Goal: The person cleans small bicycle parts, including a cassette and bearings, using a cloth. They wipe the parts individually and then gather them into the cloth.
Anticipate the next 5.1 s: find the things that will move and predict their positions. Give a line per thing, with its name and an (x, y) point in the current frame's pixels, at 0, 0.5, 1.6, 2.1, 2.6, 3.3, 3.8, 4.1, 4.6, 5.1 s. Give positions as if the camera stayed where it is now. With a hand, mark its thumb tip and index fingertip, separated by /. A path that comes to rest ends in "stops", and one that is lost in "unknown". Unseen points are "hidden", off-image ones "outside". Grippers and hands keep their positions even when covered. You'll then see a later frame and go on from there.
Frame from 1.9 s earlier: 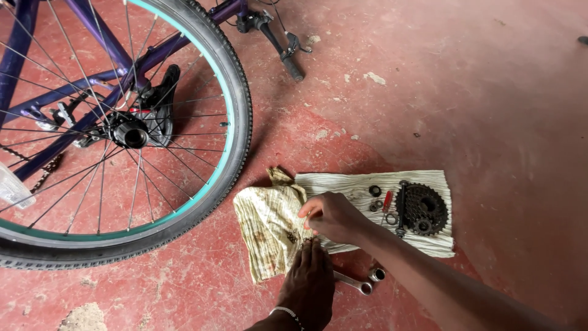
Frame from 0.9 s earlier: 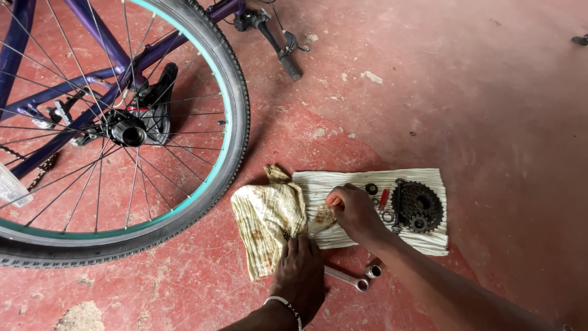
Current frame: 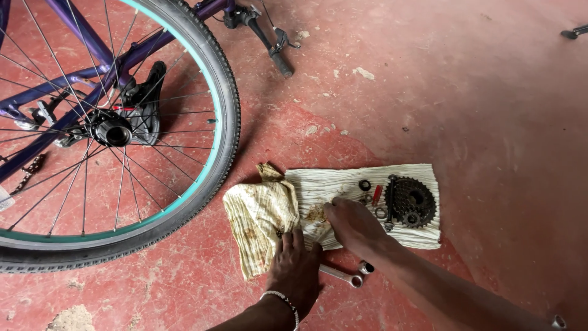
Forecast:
stained yellowish cloth: (260, 223) (260, 223) (261, 214) (262, 201) (259, 202) (264, 220) (271, 225) (275, 224) (276, 212) (298, 237)
left hand: (323, 288)/(318, 241) (324, 285)/(315, 240) (297, 275)/(294, 225) (273, 239)/(268, 221) (284, 238)/(268, 226) (326, 286)/(307, 241) (279, 246)/(247, 240) (269, 245)/(255, 250) (282, 240)/(275, 237) (266, 215)/(284, 196)
right hand: (333, 219)/(335, 225) (325, 213)/(329, 217) (297, 212)/(301, 216) (335, 225)/(332, 225) (311, 227)/(292, 221) (306, 208)/(298, 209) (300, 225)/(301, 224) (306, 242)/(315, 241) (282, 233)/(291, 252) (303, 242)/(311, 225)

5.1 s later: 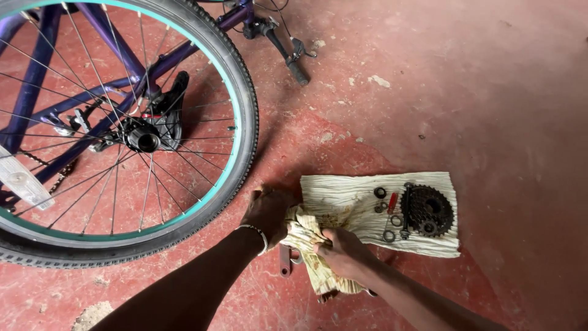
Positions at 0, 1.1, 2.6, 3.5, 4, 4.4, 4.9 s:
stained yellowish cloth: (312, 244) (372, 173) (454, 198) (468, 102) (512, 147) (515, 150) (532, 144)
left hand: (281, 221)/(299, 203) (351, 163)/(346, 151) (354, 39)/(447, 173) (404, 189)/(401, 155) (444, 160)/(430, 162) (457, 168)/(433, 142) (476, 144)/(452, 146)
right hand: (317, 249)/(325, 232) (421, 161)/(418, 153) (418, 215)/(451, 223) (544, 95)/(501, 99) (563, 111)/(524, 94) outside/(535, 93) outside/(562, 88)

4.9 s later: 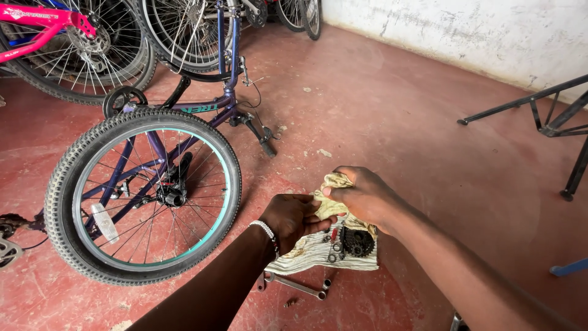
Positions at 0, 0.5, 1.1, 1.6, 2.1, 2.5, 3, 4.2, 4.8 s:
stained yellowish cloth: (333, 200) (332, 200) (334, 197) (331, 196) (333, 192) (328, 194) (327, 188) (325, 184) (322, 194)
right hand: (331, 190)/(330, 185) (320, 193)/(320, 183) (322, 188)/(321, 180) (322, 187)/(319, 177) (317, 182)/(330, 177) (335, 198)/(334, 187) (325, 191)/(323, 183) (319, 192)/(317, 180) (322, 199)/(329, 180)

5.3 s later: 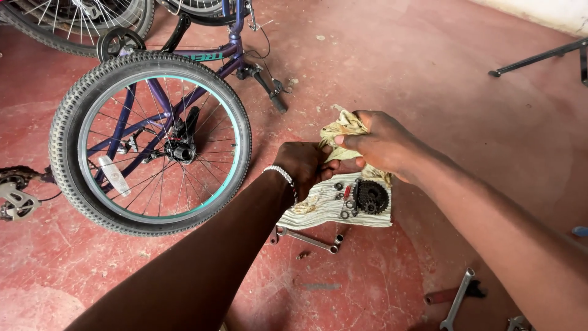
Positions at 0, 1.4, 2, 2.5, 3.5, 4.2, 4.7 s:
stained yellowish cloth: (345, 138) (343, 147) (345, 149) (347, 154) (351, 152) (350, 175) (340, 186)
left hand: (329, 146)/(331, 149) (337, 156)/(337, 158) (333, 152)/(339, 151) (337, 162)/(333, 162) (339, 164)/(338, 164) (337, 150)/(354, 166) (333, 156)/(355, 159)
right hand: (335, 144)/(340, 126) (345, 132)/(349, 126) (340, 140)/(344, 140) (341, 142)/(348, 139) (342, 144)/(346, 143) (364, 109)/(366, 126) (347, 129)/(351, 137)

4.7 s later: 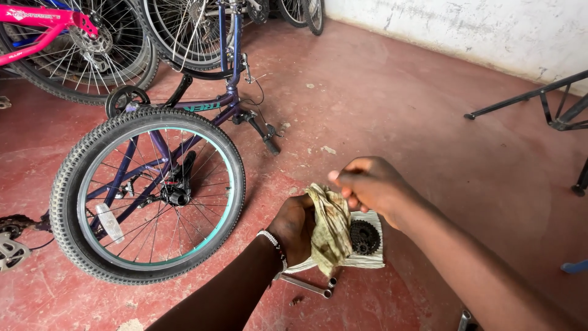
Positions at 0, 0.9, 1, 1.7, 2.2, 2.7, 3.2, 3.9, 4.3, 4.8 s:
stained yellowish cloth: (330, 228) (313, 226) (314, 222) (326, 206) (326, 208) (349, 209) (323, 202) (335, 212) (333, 202) (312, 179)
bunch of small ball bearings: hidden (323, 211) (326, 206) (328, 186) (325, 195) (337, 198) (331, 194) (328, 202) (323, 195) hidden
left hand: (323, 200)/(344, 202) (308, 190)/(322, 187) (309, 188)/(324, 185) (289, 197)/(303, 194) (288, 197)/(304, 195) (294, 199)/(313, 196) (288, 196)/(309, 193) (280, 193)/(305, 189) (281, 189)/(307, 184) (276, 156)/(315, 148)
right hand: (334, 176)/(338, 183) (343, 187)/(347, 176) (338, 193)/(347, 184) (362, 159)/(363, 158) (358, 173)/(358, 164) (384, 167)/(389, 159) (340, 190)/(335, 174) (351, 173)/(346, 163) (366, 157)/(364, 146) (282, 228)/(290, 183)

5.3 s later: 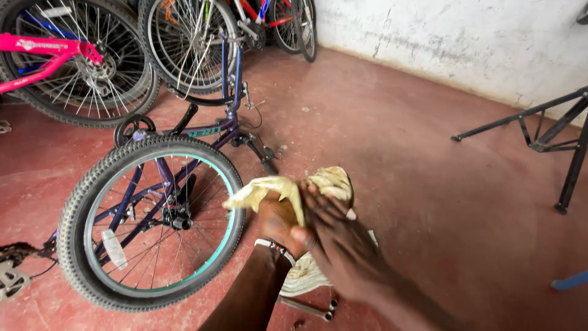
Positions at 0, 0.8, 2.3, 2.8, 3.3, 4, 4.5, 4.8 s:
stained yellowish cloth: (303, 191) (305, 188) (301, 200) (310, 219) (302, 212) (313, 232) (323, 233) (324, 227)
bunch of small ball bearings: hidden hidden (293, 212) (301, 219) (298, 226) (292, 238) (296, 246) (299, 236)
left hand: (284, 180)/(325, 170) (267, 162)/(311, 175) (275, 188)/(302, 188) (290, 198)/(308, 200) (270, 199)/(285, 199) (284, 206)/(292, 206) (298, 212)/(309, 217) (293, 212)/(306, 216)
right hand: (297, 235)/(296, 196) (286, 235)/(289, 195) (299, 244)/(298, 242) (311, 212)/(302, 209) (283, 273)/(276, 232) (328, 204)/(337, 188) (342, 182)/(345, 179) (340, 174)/(342, 172)

